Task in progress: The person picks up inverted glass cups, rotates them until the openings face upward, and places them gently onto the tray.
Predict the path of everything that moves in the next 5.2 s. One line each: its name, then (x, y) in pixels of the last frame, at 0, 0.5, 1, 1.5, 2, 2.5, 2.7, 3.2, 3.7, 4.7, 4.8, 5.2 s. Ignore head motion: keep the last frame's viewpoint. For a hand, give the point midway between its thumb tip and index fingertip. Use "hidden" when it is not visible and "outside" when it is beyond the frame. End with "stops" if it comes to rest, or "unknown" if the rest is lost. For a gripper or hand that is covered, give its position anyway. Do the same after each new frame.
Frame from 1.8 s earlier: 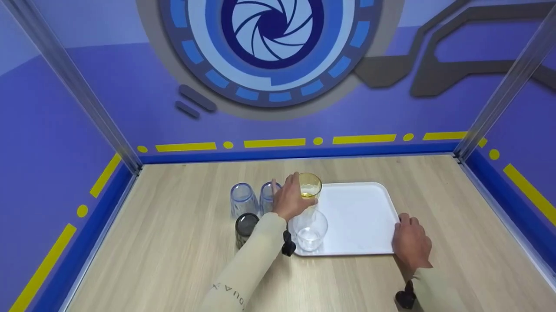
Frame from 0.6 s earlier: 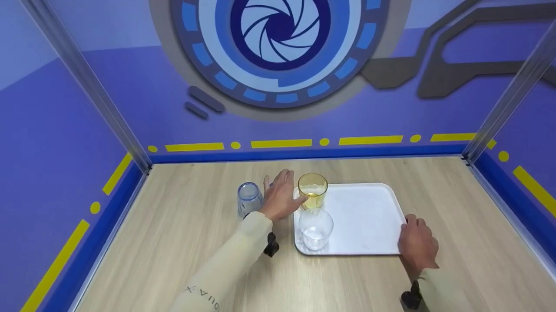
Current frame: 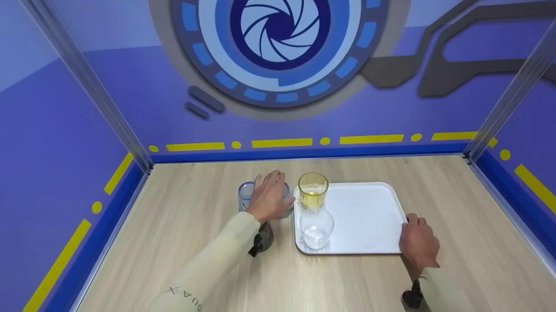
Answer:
left hand: (293, 188) (281, 189) (272, 195) (261, 196) (256, 200) (256, 200) (256, 200) (255, 203) (260, 205) (251, 200) stops

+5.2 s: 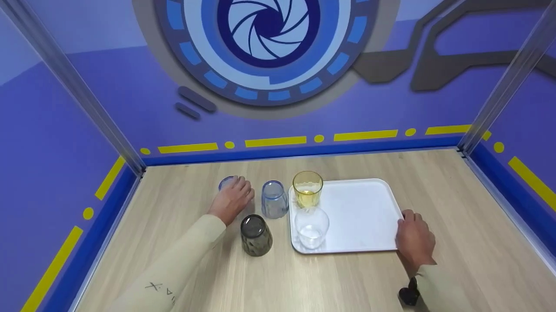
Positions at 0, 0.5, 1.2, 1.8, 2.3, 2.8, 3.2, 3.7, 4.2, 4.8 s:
blue glass cup: (235, 192) (233, 190) (232, 188) (232, 185) (232, 184) (233, 182) (232, 179) (233, 177) (238, 174) (245, 173)
left hand: (243, 198) (243, 194) (241, 188) (241, 185) (239, 184) (237, 182) (240, 179) (242, 176) (247, 176) (253, 175)

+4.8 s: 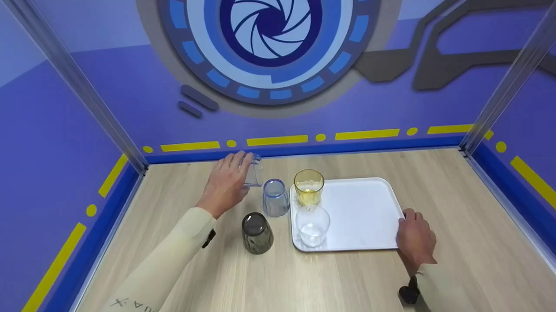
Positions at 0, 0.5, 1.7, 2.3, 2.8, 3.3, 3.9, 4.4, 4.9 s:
blue glass cup: (247, 172) (253, 171) (277, 173) (289, 173) (294, 174) (302, 175) (313, 176) (321, 178) (326, 180)
left hand: (254, 173) (260, 172) (280, 176) (291, 175) (296, 176) (304, 177) (316, 179) (323, 180) (327, 182)

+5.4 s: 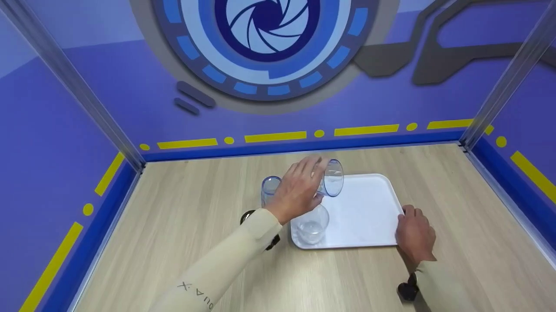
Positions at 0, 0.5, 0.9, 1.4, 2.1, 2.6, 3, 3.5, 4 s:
blue glass cup: (329, 178) (332, 179) (335, 179) (339, 182) stops
left hand: (329, 180) (333, 181) (335, 181) (339, 183) (341, 185) stops

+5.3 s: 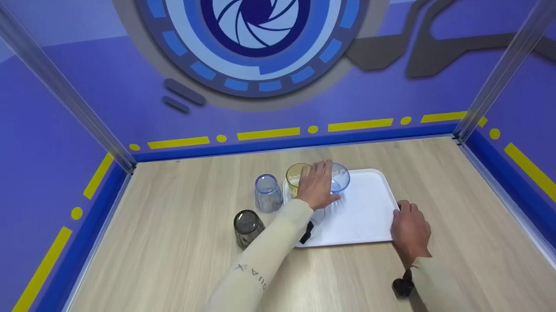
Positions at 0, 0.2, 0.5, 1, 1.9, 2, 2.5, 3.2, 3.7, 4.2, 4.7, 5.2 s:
left hand: (338, 181) (338, 181) (337, 180) (338, 180) (339, 182) (339, 182) (341, 183) (335, 182) (332, 183) (326, 184) (319, 185) (313, 185)

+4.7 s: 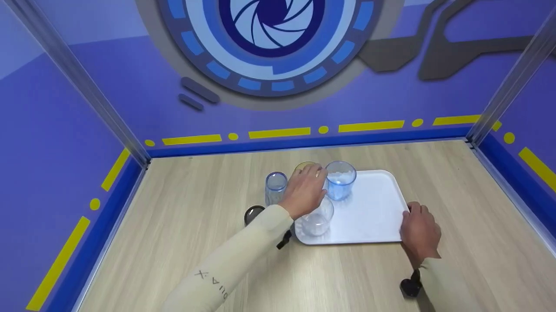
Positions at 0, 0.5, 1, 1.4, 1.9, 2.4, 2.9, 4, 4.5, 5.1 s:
left hand: (329, 184) (323, 183) (313, 185) (306, 185) (297, 183) (292, 181) (290, 182) (282, 187) (284, 188) (288, 187)

